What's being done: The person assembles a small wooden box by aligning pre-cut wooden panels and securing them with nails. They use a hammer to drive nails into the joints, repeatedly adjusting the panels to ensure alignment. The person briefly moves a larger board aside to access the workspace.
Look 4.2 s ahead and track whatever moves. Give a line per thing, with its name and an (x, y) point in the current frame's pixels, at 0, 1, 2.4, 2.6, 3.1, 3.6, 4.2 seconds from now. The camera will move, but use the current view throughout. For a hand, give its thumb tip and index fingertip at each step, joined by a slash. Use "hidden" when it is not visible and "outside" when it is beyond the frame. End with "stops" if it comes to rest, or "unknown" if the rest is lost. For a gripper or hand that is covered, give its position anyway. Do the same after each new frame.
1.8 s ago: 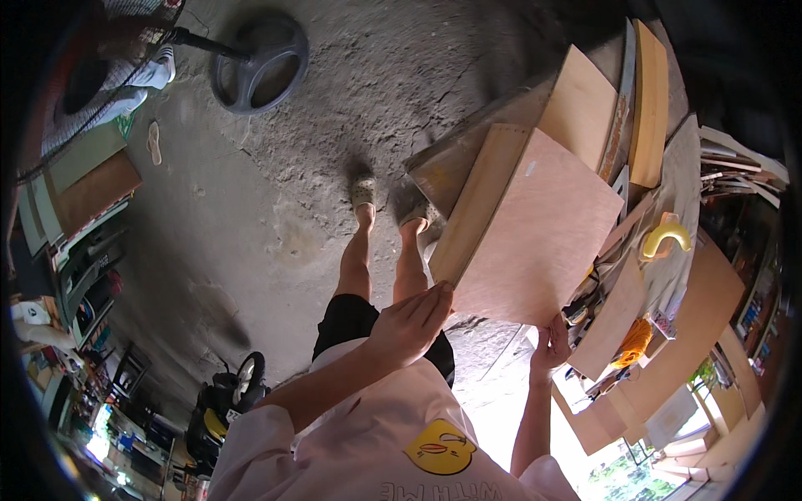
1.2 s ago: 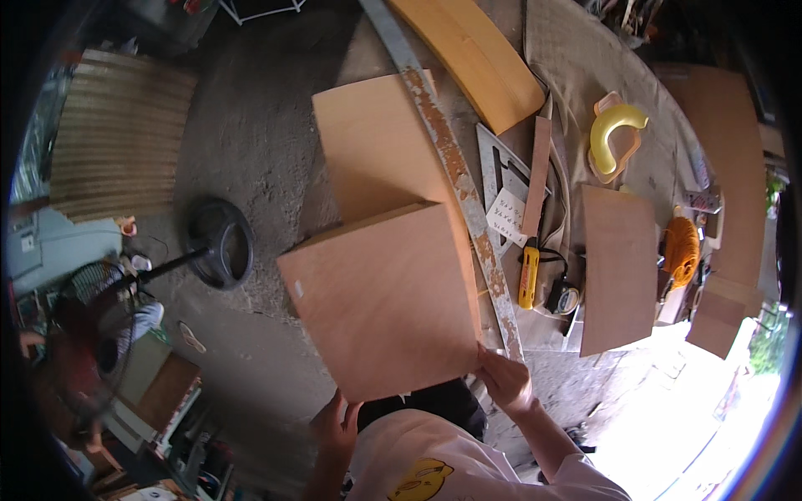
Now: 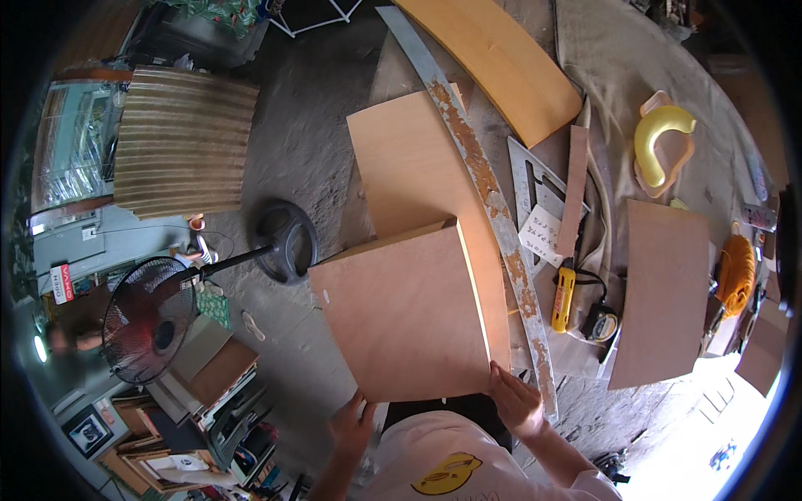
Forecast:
square plywood panel with small white sticker: (403, 316) (382, 303) (407, 325) stops
left hand: (375, 402)/(362, 391) (442, 410)/(443, 402) (388, 374)/(379, 368) (386, 369)/(378, 361) (374, 372)/(352, 357) (388, 432)/(382, 426) (456, 377)/(449, 370)
right hand: (490, 384)/(494, 371) (452, 261)/(446, 234) (494, 358)/(507, 336) (496, 349)/(507, 329) (503, 368)/(511, 356) (501, 454)/(499, 454) (532, 434)/(533, 429)

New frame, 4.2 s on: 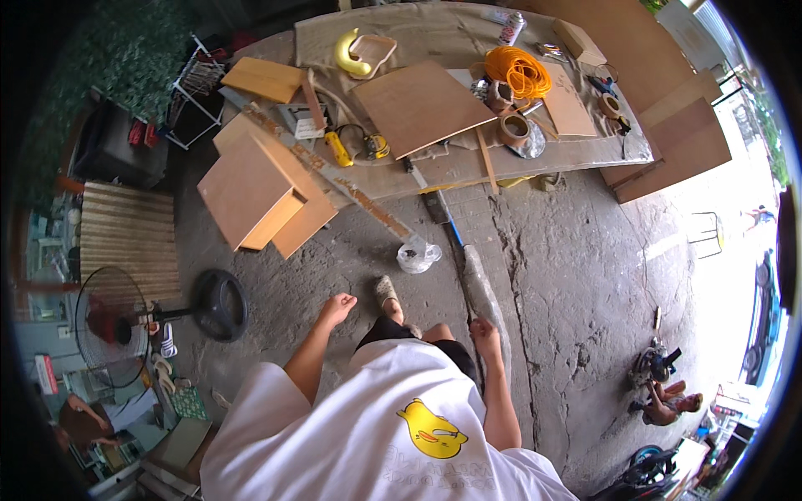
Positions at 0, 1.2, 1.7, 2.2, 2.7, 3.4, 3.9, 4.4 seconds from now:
small open cardboard nail box: (500, 95) (500, 100) (518, 78) (364, 136) (233, 203) (247, 236) (195, 197) (192, 131)
left hand: (356, 298)/(351, 301) (409, 374)/(409, 371) (369, 330)/(366, 333) (334, 195)/(365, 184) (248, 224)/(284, 201) (235, 251)/(264, 235) (197, 215)/(213, 199) (206, 154)/(209, 128)
right hand: (474, 324)/(472, 320) (498, 112)/(503, 108) (522, 90)/(523, 86) (411, 158)/(408, 151) (252, 219)/(246, 210) (252, 230)/(253, 225) (233, 210)/(237, 206) (198, 137)/(200, 134)

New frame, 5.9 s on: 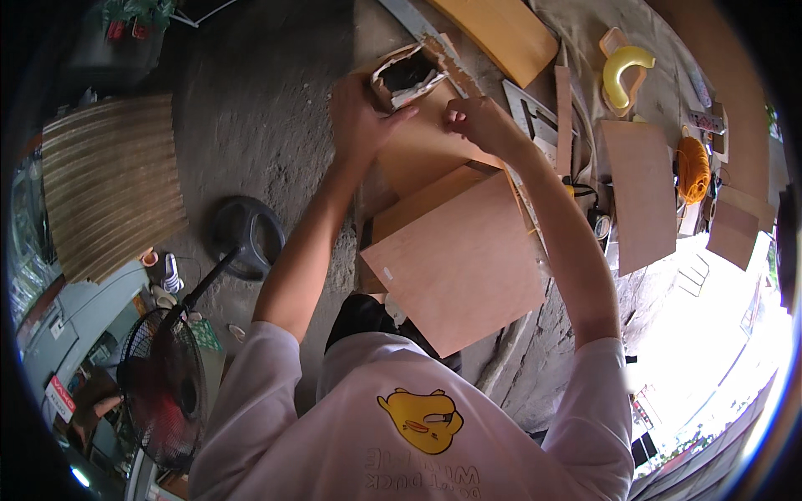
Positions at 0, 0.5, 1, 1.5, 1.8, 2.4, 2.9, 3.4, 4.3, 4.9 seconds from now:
square plywood panel with small white sticker: (457, 263) (457, 263) (457, 263) (457, 263) (457, 263) (457, 263) (457, 263) (457, 263) (457, 263) (478, 273)
larger brown plywood board: (643, 194) (643, 194) (643, 194) (643, 194) (643, 194) (643, 194) (642, 199) (663, 202) (665, 159) (665, 159)
hammer with wooden handle: hidden hidden hidden hidden hidden hidden hidden (603, 209) (603, 209) (631, 256)
single small nail: hidden hidden (526, 225) (543, 317) (574, 331) (556, 342) hidden hidden hidden hidden
left hand: (412, 110)/(375, 73) (319, 174)/(305, 166) (497, 239)/(498, 218) (532, 314)/(535, 315) (568, 335)/(574, 337) (553, 341)/(553, 344) (484, 331)/(478, 329) (505, 321)/(501, 318) (481, 281)/(473, 278) (488, 195)/(483, 193)
right hand: (447, 128)/(447, 122) (472, 116)/(469, 112) (543, 221)/(534, 212) (557, 323)/(549, 318) (580, 334)/(573, 329) (605, 255)/(592, 270) (594, 249)/(593, 251) (661, 256)/(660, 249) (595, 226)/(606, 217) (598, 266)/(596, 270)

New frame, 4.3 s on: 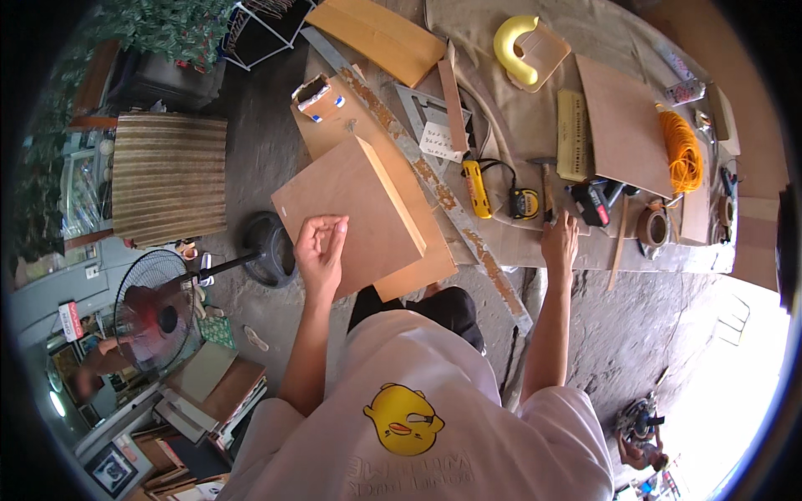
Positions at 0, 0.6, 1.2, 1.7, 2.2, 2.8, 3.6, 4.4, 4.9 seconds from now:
square plywood panel with small white sticker: (350, 213) (353, 219) (353, 223) (346, 221) (346, 220) (356, 224) (364, 223) (364, 203) (362, 201)
hammer with wooden handle: (548, 188) (573, 233) (467, 255) (469, 258) (472, 259) (473, 266) (469, 253) stops
left hand: (342, 223)/(336, 220) (347, 156)/(342, 154) (345, 152)/(343, 147) (333, 154)/(329, 151) (343, 150)/(340, 146) (341, 148)/(338, 142) (284, 254)/(278, 251) (373, 321)/(361, 322) (369, 318)/(358, 318)
right hand: (550, 221)/(563, 209) (541, 256)/(542, 262) (401, 279)/(413, 269) (407, 282)/(418, 280) (411, 281)/(423, 279) (407, 279)/(416, 275) (433, 267)/(440, 265) (455, 236)/(459, 238) (457, 234)/(462, 239)

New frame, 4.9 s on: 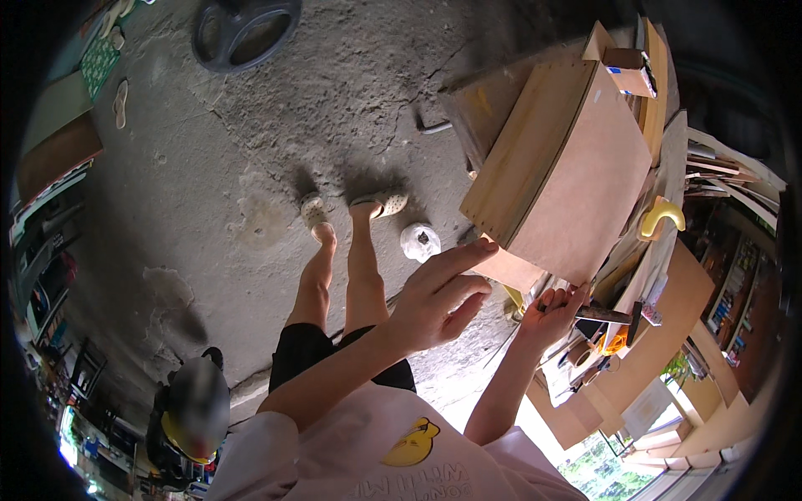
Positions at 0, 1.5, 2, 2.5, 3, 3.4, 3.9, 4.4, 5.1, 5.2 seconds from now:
square plywood panel with small white sticker: (586, 182) (571, 181) (586, 182) (587, 181) (584, 178) (579, 177) (579, 178) (571, 175) (600, 180) (598, 178)
hammer with wooden handle: (604, 316) (569, 312) (549, 323) (550, 329) (558, 331) (554, 334) (559, 328) (566, 324) (627, 240) (635, 226)
single small nail: hidden hidden (628, 151) (629, 154) (625, 154) (627, 156) (628, 157) (633, 161) (640, 165) (641, 164)
left hand: (482, 293)/(484, 288) (634, 155)/(636, 154) (628, 148)/(628, 144) (629, 152)/(630, 148) (626, 151)/(624, 148) (627, 153)/(627, 149) (626, 153)/(628, 151) (627, 159)/(635, 160) (634, 165)/(640, 164) (635, 166)/(641, 165)
right hand: (587, 287)/(583, 292) (541, 282)/(544, 282) (525, 287)/(530, 292) (527, 292)/(530, 298) (533, 295)/(533, 302) (521, 297)/(531, 304) (530, 293)/(534, 302) (533, 295)/(536, 296) (617, 272)/(616, 267) (625, 261)/(628, 254)

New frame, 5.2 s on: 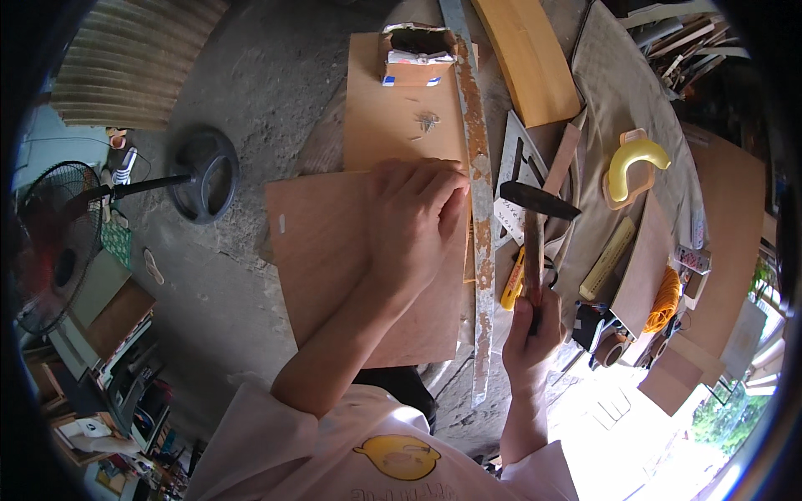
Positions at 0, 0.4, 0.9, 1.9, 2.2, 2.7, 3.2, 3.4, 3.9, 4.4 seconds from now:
hammer with wooden handle: (534, 243) (528, 235) (537, 234) (527, 225) (512, 229) (605, 302) (600, 278) (522, 231) (540, 213) (494, 183)
left hand: (460, 188)/(462, 185) (462, 189)/(465, 186) (463, 192)/(463, 189) (446, 179)/(458, 167) (451, 180)/(459, 169) (450, 181)/(457, 169) (446, 185)/(457, 166) (445, 185)/(457, 167) (447, 181)/(457, 165) (460, 194)/(460, 165)
right hand: (523, 300)/(530, 287) (524, 288)/(536, 267) (530, 288)/(540, 268) (530, 288)/(543, 268) (520, 288)/(523, 282) (546, 316)/(538, 299) (532, 301)/(534, 284) (520, 291)/(527, 278) (533, 270)/(536, 265) (488, 210)/(492, 197)

